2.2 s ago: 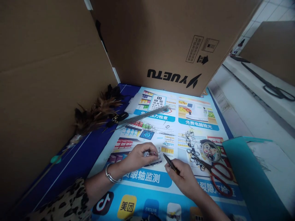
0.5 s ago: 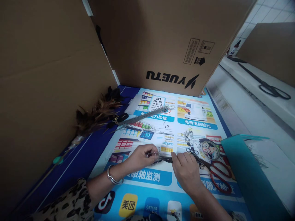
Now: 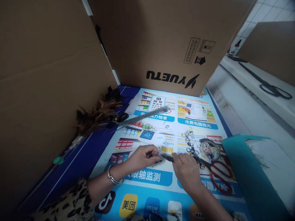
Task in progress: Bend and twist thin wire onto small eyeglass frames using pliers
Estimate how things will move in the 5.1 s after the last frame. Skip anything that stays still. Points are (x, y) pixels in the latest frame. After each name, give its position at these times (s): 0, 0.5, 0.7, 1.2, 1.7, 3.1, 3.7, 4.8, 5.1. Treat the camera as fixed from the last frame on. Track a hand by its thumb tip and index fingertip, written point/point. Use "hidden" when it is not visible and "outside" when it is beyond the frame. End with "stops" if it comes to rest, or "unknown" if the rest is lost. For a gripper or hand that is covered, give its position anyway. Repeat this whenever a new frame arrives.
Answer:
right hand: (175, 161)/(173, 154) (179, 161)/(175, 154) (180, 160)/(175, 153) (178, 159)/(175, 153) (176, 161)/(172, 156) (173, 163)/(170, 159) (173, 163)/(170, 160) (171, 164)/(171, 167) (170, 164)/(172, 169)

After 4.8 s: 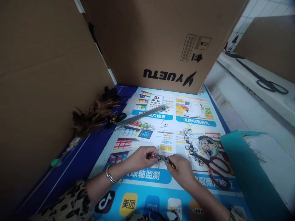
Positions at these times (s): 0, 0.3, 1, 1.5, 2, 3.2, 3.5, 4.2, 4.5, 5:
right hand: (169, 162)/(169, 165) (169, 162)/(170, 166) (170, 163)/(168, 160) (172, 162)/(169, 159) (168, 164)/(173, 169) (169, 164)/(168, 161) (170, 162)/(168, 157) (170, 163)/(170, 161) stops

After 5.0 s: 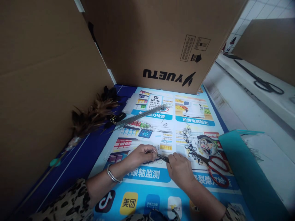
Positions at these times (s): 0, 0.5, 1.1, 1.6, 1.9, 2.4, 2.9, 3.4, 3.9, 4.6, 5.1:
black and yellow pliers: (166, 160) (168, 158) (167, 159) (168, 161) (168, 162) (166, 161) (166, 161) (167, 161) (168, 160) (167, 153) (169, 152)
left hand: (157, 155)/(157, 158) (158, 154)/(157, 157) (158, 156)/(158, 159) (160, 156)/(159, 157) (159, 156)/(158, 159) (158, 157)/(156, 159) (158, 157)/(157, 159) (158, 156)/(156, 159) (159, 162)/(159, 159) (161, 162)/(163, 152) (144, 145)/(147, 137)
right hand: (170, 162)/(170, 161) (168, 161)/(170, 161) (170, 161)/(169, 159) (167, 164)/(173, 170) (166, 164)/(173, 170) (167, 165)/(170, 167) (168, 163)/(169, 164) (168, 163)/(169, 164) (167, 162)/(171, 164) (169, 160)/(172, 160) (170, 157)/(173, 151)

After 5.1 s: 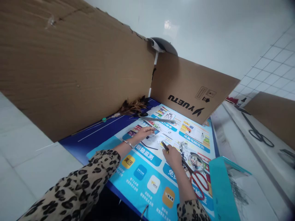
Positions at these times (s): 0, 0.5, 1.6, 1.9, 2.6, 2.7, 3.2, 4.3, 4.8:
small wire eyeglass frame: hidden hidden hidden (156, 135) (156, 139) (156, 139) (158, 139) stops
left hand: (153, 131)/(156, 129) (152, 132)/(156, 131) (156, 139)/(158, 140) (155, 134)/(155, 137) (156, 139)/(155, 140) (156, 139)/(155, 141) (156, 136)/(159, 138) (157, 140)/(160, 138) (157, 141)/(160, 137)
right hand: (165, 150)/(168, 149) (164, 148)/(166, 148) (164, 149)/(165, 149) (166, 143)/(166, 143) (163, 146)/(162, 142) (163, 146)/(162, 143) (166, 147)/(166, 146) (165, 151)/(165, 150) (164, 151)/(164, 153)

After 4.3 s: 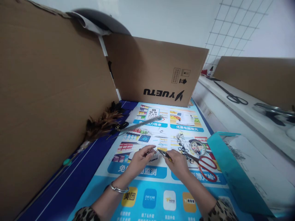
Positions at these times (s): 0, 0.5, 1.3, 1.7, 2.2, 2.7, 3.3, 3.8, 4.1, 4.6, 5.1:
black and yellow pliers: (165, 154) (164, 155) (164, 156) (164, 157) (165, 155) (165, 151) (171, 146) stops
small wire eyeglass frame: (156, 151) (155, 151) (156, 156) (156, 156) (155, 153) (155, 147) (162, 141) (161, 144) stops
left hand: (153, 153)/(155, 146) (153, 153)/(155, 146) (156, 155)/(157, 154) (155, 155)/(157, 157) (153, 152)/(155, 155) (154, 146)/(156, 149) (162, 140)/(163, 145) (161, 142)/(162, 146) (161, 143)/(162, 146) (159, 143)/(160, 145) (161, 146)/(162, 148)
right hand: (166, 157)/(166, 155) (165, 158)/(166, 160) (164, 159)/(166, 162) (163, 160)/(166, 164) (164, 158)/(165, 160) (165, 154)/(165, 153) (172, 148)/(171, 146) stops

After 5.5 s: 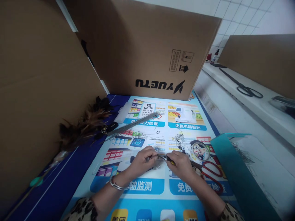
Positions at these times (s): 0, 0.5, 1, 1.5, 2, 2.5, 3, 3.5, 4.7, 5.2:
small wire eyeglass frame: (158, 156) (157, 156) (156, 156) (156, 156) (156, 154) (155, 155) (156, 155) (155, 155) (156, 150) (157, 152)
left hand: (157, 157)/(158, 160) (156, 156)/(156, 159) (155, 156)/(156, 159) (155, 157)/(155, 159) (154, 156)/(155, 158) (154, 155)/(155, 155) (155, 157)/(157, 156) (154, 157)/(156, 156) (153, 151)/(155, 153) (155, 153)/(157, 156)
right hand: (168, 160)/(166, 157) (166, 161)/(165, 160) (168, 161)/(166, 157) (168, 162)/(166, 158) (167, 161)/(166, 161) (166, 163)/(165, 161) (165, 164)/(165, 164) (166, 164)/(165, 165) (167, 161)/(167, 161) (165, 161)/(172, 167)

